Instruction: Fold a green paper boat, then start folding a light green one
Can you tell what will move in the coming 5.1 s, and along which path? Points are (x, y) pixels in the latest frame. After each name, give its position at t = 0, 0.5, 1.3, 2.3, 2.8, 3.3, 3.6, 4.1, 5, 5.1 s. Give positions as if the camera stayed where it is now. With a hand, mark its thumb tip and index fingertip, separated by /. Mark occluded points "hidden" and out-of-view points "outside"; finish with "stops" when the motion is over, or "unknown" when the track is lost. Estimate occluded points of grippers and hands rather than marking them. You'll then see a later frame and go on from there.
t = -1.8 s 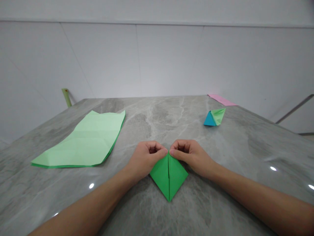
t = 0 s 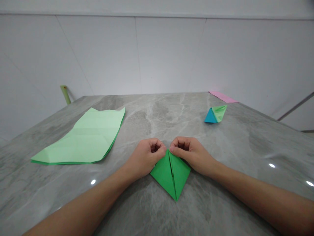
green paper boat: (171, 173) (170, 166) (174, 155) (172, 152) (171, 158) (169, 158) (166, 154) (163, 155) (164, 133) (164, 134)
left hand: (167, 149)/(164, 155) (162, 142)/(159, 149) (175, 159)/(172, 155) (163, 154)/(170, 156) (173, 163)/(172, 165) (169, 160)/(172, 161) (169, 155)/(170, 157) (174, 155)/(173, 157) (135, 119)/(139, 127) (136, 120)/(139, 128)
right hand: (169, 152)/(172, 155) (172, 142)/(176, 148) (176, 136)/(177, 141) (169, 160)/(170, 158) (171, 166)/(173, 163) (176, 160)/(177, 159) (177, 156)/(175, 156) (179, 149)/(177, 152) (194, 122)/(193, 129) (193, 123)/(193, 129)

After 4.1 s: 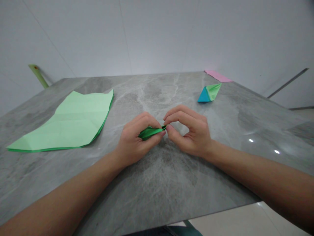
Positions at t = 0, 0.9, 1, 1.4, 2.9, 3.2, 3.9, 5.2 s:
green paper boat: (152, 132) (154, 112) (154, 113) (156, 117) (156, 130) (155, 130) (155, 136) (154, 140)
left hand: (163, 132)/(162, 134) (119, 97)/(126, 106) (120, 97)/(126, 107) (128, 99)/(125, 112) (162, 127)/(164, 136) (162, 127)/(162, 135) (161, 126)/(157, 142) (167, 130)/(165, 142)
right hand: (169, 126)/(166, 129) (186, 99)/(185, 106) (185, 99)/(184, 107) (157, 131)/(161, 104) (161, 120)/(164, 132) (160, 120)/(163, 132) (156, 131)/(167, 144) (158, 128)/(168, 143)

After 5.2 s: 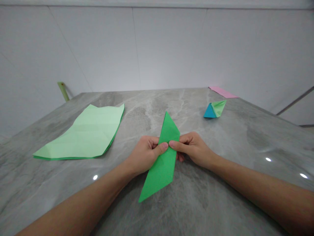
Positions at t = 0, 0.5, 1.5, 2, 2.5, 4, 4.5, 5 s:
green paper boat: (164, 155) (162, 159) (163, 148) (160, 143) (163, 137) (156, 176) (154, 186) (161, 177)
left hand: (177, 146)/(174, 158) (175, 148)/(173, 156) (165, 139)/(156, 155) (161, 135)/(153, 150) (159, 134)/(156, 149) (171, 143)/(167, 154) (177, 154)/(161, 164) (172, 146)/(161, 159)
right hand: (168, 144)/(177, 159) (172, 132)/(179, 150) (164, 156)/(179, 161) (165, 161)/(180, 166) (162, 164)/(178, 169) (171, 149)/(181, 151) (172, 138)/(184, 149) (169, 147)/(181, 155)

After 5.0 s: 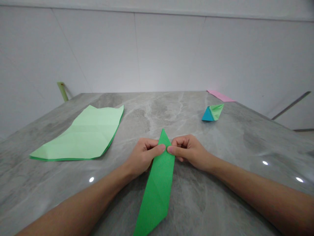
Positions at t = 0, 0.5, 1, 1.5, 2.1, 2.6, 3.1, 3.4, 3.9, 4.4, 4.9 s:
green paper boat: (159, 180) (170, 167) (165, 151) (162, 144) (156, 136) (143, 130) (147, 127) (153, 132) (162, 137) (162, 139) (165, 143)
left hand: (170, 148)/(159, 161) (175, 155)/(163, 170) (171, 147)/(159, 163) (170, 145)/(157, 160) (169, 147)/(163, 162) (159, 138)/(156, 154) (172, 145)/(163, 161) (176, 153)/(160, 169) (173, 150)/(164, 166) (174, 149)/(167, 163) (175, 158)/(167, 168)
right hand: (167, 149)/(180, 158) (170, 142)/(182, 152) (168, 149)/(181, 156) (168, 153)/(182, 159) (169, 149)/(182, 157) (166, 163)/(177, 165) (166, 161)/(171, 168) (167, 166)/(175, 173) (168, 165)/(178, 171) (168, 167)/(183, 167) (168, 166)/(184, 166)

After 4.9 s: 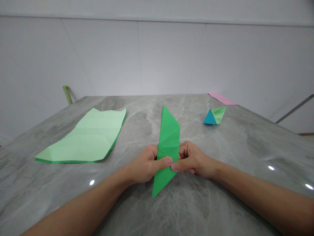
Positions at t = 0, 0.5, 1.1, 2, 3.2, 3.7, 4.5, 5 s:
green paper boat: (168, 146) (166, 149) (168, 159) (163, 180) (158, 185) (157, 180) (169, 153) (171, 149)
left hand: (178, 162)/(170, 172) (173, 151)/(167, 161) (176, 159)/(165, 168) (178, 162)/(166, 171) (180, 160)/(165, 172) (172, 148)/(163, 162) (165, 138)/(163, 153) (178, 156)/(171, 131)
right hand: (171, 170)/(187, 170) (170, 171)/(186, 171) (172, 163)/(185, 164) (175, 151)/(188, 155) (176, 139)/(187, 149) (171, 150)/(183, 159) (174, 140)/(183, 152) (168, 149)/(161, 140)

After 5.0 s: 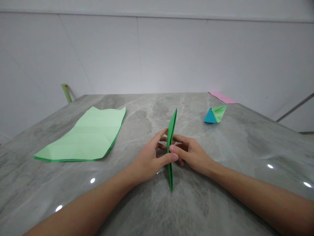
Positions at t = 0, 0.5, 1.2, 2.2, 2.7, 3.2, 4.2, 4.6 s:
green paper boat: (171, 147) (171, 142) (166, 146) (169, 159) (203, 118) (197, 131) (177, 175) (181, 134)
nested blue and light green paper boats: (215, 115) (215, 115) (215, 115) (215, 115) (215, 115) (215, 115) (173, 148) (166, 147)
left hand: (177, 155)/(171, 130) (164, 144)/(170, 131) (167, 147)/(169, 144) (168, 139)/(173, 139) (166, 139)/(167, 135) (167, 141)/(169, 137) (170, 142)/(166, 131) (161, 134)/(164, 132)
right hand: (168, 148)/(161, 139) (176, 137)/(177, 146) (171, 139)/(167, 130) (177, 144)/(171, 146) (202, 116)/(204, 115) unknown

